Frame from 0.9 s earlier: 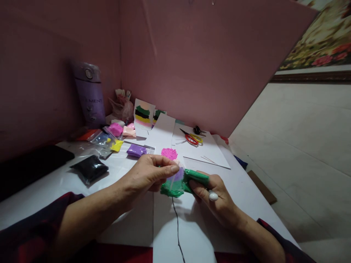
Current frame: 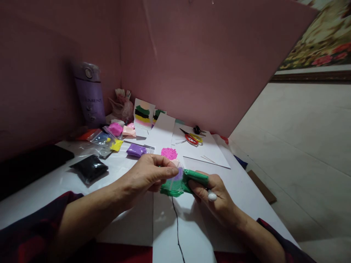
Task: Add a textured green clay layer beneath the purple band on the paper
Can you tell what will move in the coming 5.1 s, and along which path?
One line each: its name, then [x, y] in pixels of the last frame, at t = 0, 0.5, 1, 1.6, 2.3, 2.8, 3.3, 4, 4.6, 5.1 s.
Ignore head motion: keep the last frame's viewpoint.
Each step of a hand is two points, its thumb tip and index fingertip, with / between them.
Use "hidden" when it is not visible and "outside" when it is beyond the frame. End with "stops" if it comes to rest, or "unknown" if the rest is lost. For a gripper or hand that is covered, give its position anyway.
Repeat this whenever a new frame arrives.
green clay packet: [194, 178] [194, 178] [193, 179] [195, 177] [198, 173] [151, 129] [143, 136] [131, 146] stops
white-handled sculpting tool: [212, 197] [212, 196] [211, 198] [214, 194] [216, 187] [207, 182] [205, 184] [202, 197] [202, 198] [201, 199]
small green clay piece: hidden hidden hidden hidden hidden hidden [142, 151] [166, 166] hidden hidden
left hand: [186, 168]/[172, 172] [183, 168]/[172, 174] [183, 164]/[172, 170] [187, 171]/[172, 175] [186, 176]/[171, 178] [145, 134]/[138, 141] [150, 139]/[150, 139] [170, 157]/[178, 164] [175, 157]/[173, 164] [178, 158]/[163, 171]
right hand: [189, 183]/[193, 195] [189, 183]/[196, 196] [190, 186]/[195, 196] [190, 179]/[196, 193] [192, 174]/[201, 193] [191, 173]/[189, 182] [191, 174]/[190, 188] [188, 181]/[188, 192] stops

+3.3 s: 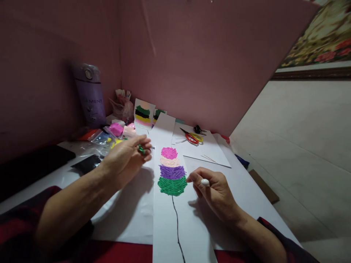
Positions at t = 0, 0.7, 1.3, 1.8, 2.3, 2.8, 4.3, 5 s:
green clay packet: [142, 135] [130, 145] stops
white-handled sculpting tool: [205, 183] [202, 195] [201, 197] [201, 198] [200, 199] [200, 199] [196, 214] [193, 212]
small green clay piece: [141, 150] [166, 165] hidden hidden hidden hidden [179, 177] [184, 181]
left hand: [150, 138]/[149, 138] [169, 156]/[177, 163] [174, 156]/[172, 163] [177, 156]/[162, 170] [173, 156]/[175, 165] [172, 156]/[175, 160] [187, 176]/[179, 181] [191, 180]/[183, 186]
right hand: [190, 173]/[189, 187] [187, 180]/[187, 191] [187, 181]/[187, 191] [188, 182]/[187, 192] [187, 183]/[187, 193] [187, 182]/[187, 192] [184, 190]/[185, 177] [189, 183]/[185, 183]

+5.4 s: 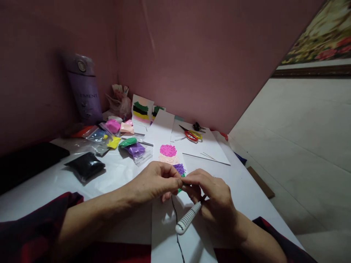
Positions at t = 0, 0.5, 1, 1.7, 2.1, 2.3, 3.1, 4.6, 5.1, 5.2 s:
white-handled sculpting tool: [190, 215] [200, 192] [210, 198] [195, 190] [189, 197] [188, 196] [187, 193] [192, 180] stops
small green clay piece: [179, 171] [172, 160] [164, 153] [159, 150] [159, 150] [159, 150] [158, 150] hidden [167, 186] [168, 186]
left hand: [186, 185]/[181, 186] [176, 154]/[169, 168] [164, 152]/[167, 151] [163, 149]/[161, 151] [162, 148]/[161, 151] [162, 147]/[161, 151] [161, 146]/[160, 152] [161, 183]/[163, 185] [163, 183]/[167, 187] [163, 183]/[167, 186]
right hand: [187, 186]/[180, 185] [189, 173]/[186, 172] [192, 177]/[185, 175] [186, 181]/[183, 188] [186, 190]/[181, 194] [186, 191]/[179, 196] [181, 189]/[185, 190] [187, 179]/[188, 182] stops

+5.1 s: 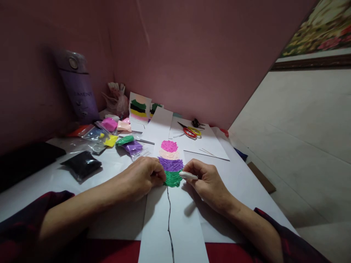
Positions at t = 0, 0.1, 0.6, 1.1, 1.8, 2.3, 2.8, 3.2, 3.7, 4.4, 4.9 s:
white-handled sculpting tool: [189, 176] [189, 176] [189, 176] [207, 171] [232, 165] [220, 171] [218, 170] [215, 173] [210, 171] [210, 170] [210, 165]
left hand: [161, 179]/[165, 183] [161, 180]/[165, 183] [160, 179]/[162, 184] [162, 178]/[161, 181] [165, 176]/[179, 181] [171, 181]/[180, 187] [175, 205]/[183, 212] [184, 235]/[195, 222] [199, 225]/[192, 220] [190, 223]/[192, 223] [188, 224]/[191, 224]
right hand: [184, 175]/[185, 179] [184, 176]/[185, 179] [184, 176]/[185, 179] [194, 164]/[188, 175] [215, 150]/[196, 167] [188, 160]/[187, 159] [188, 168]/[194, 171] [189, 168]/[191, 166] [186, 170]/[188, 167] [186, 176]/[187, 174] [188, 173]/[190, 170]

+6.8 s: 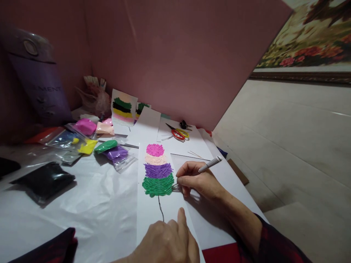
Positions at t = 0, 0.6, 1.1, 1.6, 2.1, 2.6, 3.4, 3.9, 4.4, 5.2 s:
white-handled sculpting tool: [199, 171] [202, 167] [199, 172] [198, 171] [202, 168] [202, 173] [200, 169] [199, 169] [204, 166] [199, 171]
right hand: [177, 181]/[179, 178] [182, 176]/[184, 173] [175, 180]/[178, 177] [177, 180]/[178, 178] [182, 176]/[184, 174] [179, 181]/[181, 179] [181, 179]/[182, 176] [182, 178]/[183, 175] [183, 174]/[185, 171] [176, 177]/[178, 176]

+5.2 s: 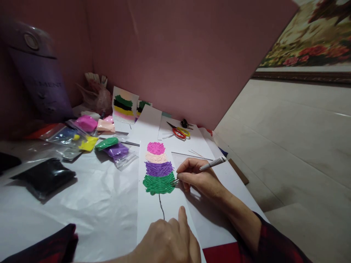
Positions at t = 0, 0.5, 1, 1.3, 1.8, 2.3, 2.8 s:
white-handled sculpting tool: [200, 169] [203, 167] [206, 170] [202, 175] [202, 176] [201, 177] [205, 175]
right hand: [177, 175]/[179, 174] [181, 173]/[182, 172] [182, 175]/[183, 173] [177, 182]/[179, 180] [177, 182]/[178, 182] [176, 182]/[176, 182] [177, 180]/[179, 179]

